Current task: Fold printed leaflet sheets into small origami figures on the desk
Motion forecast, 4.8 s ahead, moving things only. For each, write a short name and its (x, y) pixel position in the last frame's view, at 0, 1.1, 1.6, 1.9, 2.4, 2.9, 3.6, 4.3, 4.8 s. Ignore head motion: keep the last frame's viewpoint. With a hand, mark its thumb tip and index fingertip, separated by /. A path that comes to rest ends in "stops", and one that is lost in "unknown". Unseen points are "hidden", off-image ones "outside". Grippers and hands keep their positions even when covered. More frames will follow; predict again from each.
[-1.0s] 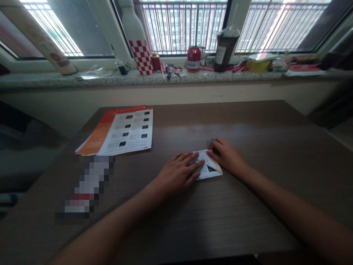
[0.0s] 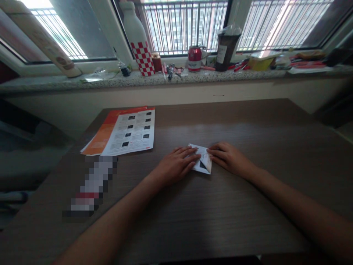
small folded printed leaflet: (200, 159) (197, 158) (197, 157) (197, 159) (203, 164) (203, 166) (202, 171) (203, 174) (203, 168)
left hand: (195, 164)/(201, 156) (197, 179)/(206, 170) (198, 184)/(207, 176) (198, 188)/(209, 176) (203, 188)/(214, 176) (195, 168)/(201, 161) (193, 160)/(195, 152) (191, 164)/(190, 159) (192, 158)/(193, 155)
right hand: (211, 158)/(205, 153) (215, 162)/(205, 153) (215, 161)/(205, 153) (215, 161)/(205, 153) (211, 163)/(204, 153) (212, 163)/(207, 149) (209, 166)/(205, 158) (208, 165)/(210, 159) (210, 160)/(212, 152)

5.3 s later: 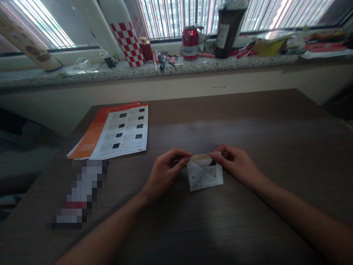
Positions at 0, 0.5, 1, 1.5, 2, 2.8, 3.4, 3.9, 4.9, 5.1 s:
right hand: (211, 156)/(212, 158) (213, 153)/(212, 158) (217, 155)/(210, 156) (215, 154)/(215, 160) (216, 155)/(213, 159) (214, 156)/(215, 162) (216, 156)/(214, 162) (217, 156)/(212, 162) (208, 185)/(194, 170) (207, 185)/(194, 171)

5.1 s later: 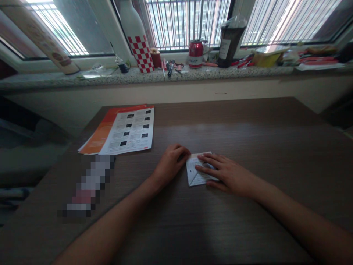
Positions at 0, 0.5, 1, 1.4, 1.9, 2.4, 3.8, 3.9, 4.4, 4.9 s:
left hand: (187, 156)/(190, 157) (190, 166)/(194, 159) (193, 168)/(197, 158) (191, 180)/(196, 164) (189, 189)/(199, 174) (189, 189)/(200, 176) (187, 199)/(199, 182) (186, 199)/(198, 181) (185, 196)/(196, 185) (188, 183)/(195, 170)
right hand: (208, 183)/(196, 169) (208, 183)/(196, 169) (209, 180)/(197, 165) (207, 178)/(197, 164) (208, 177)/(197, 160) (209, 180)/(199, 158) (208, 172)/(204, 149) stops

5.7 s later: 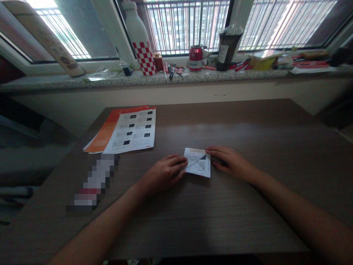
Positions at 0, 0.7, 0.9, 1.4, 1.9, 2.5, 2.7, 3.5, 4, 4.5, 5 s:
small folded printed leaflet: (197, 163) (197, 157) (197, 154) (196, 157) (196, 160) (195, 160) (193, 160) (193, 159) (197, 163) (202, 163) (202, 162)
left hand: (184, 172)/(189, 165) (181, 166)/(185, 164) (179, 160)/(183, 158) (179, 157)/(182, 151) (192, 185)/(202, 174) (190, 181)/(197, 169) (190, 176)/(193, 161) (191, 177)/(194, 159) (193, 178)/(200, 162) (195, 173)/(203, 162) (195, 179)/(203, 163)
right hand: (214, 163)/(205, 153) (214, 157)/(209, 156) (217, 154)/(213, 154) (213, 154)/(210, 155) (213, 156)/(210, 154) (212, 163)/(204, 158) (211, 171)/(202, 166) (212, 165)/(203, 158) (216, 166)/(206, 161) (218, 169)/(210, 163) (217, 168)/(209, 167)

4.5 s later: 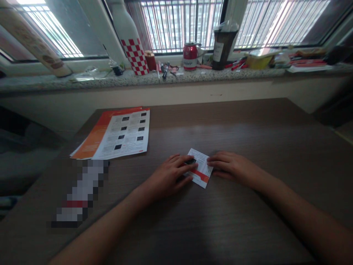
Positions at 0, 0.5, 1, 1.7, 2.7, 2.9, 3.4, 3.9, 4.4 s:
small folded printed leaflet: (199, 168) (198, 167) (195, 161) (197, 159) (196, 160) (197, 163) stops
left hand: (191, 179)/(199, 167) (191, 185)/(199, 167) (189, 175)/(189, 170) (187, 165)/(183, 167) (186, 165)/(194, 160) (185, 166)/(194, 162) (185, 168)/(195, 163) (187, 176)/(199, 166) (193, 179)/(201, 167)
right hand: (214, 173)/(206, 167) (214, 173)/(206, 172) (212, 164)/(210, 166) (207, 158)/(208, 161) (205, 159)/(199, 157) (205, 164)/(200, 161) (203, 167)/(197, 157) (203, 167)/(199, 158) (207, 164)/(213, 166)

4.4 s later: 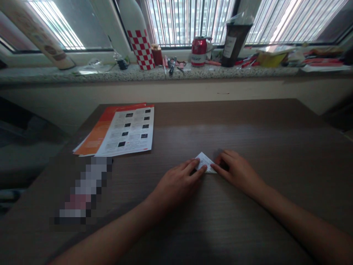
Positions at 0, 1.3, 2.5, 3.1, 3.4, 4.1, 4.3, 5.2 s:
left hand: (198, 180)/(207, 168) (202, 181)/(207, 165) (203, 185)/(206, 165) (203, 185)/(207, 168) (203, 186)/(207, 167) (204, 186)/(207, 167) (204, 186)/(208, 167) (181, 188)/(188, 167)
right hand: (213, 165)/(219, 167) (213, 160)/(217, 162) (213, 195)/(209, 166) (222, 190)/(217, 164) (228, 188)/(221, 165) (231, 182)/(220, 166) (218, 185)/(211, 161) (210, 194)/(206, 162)

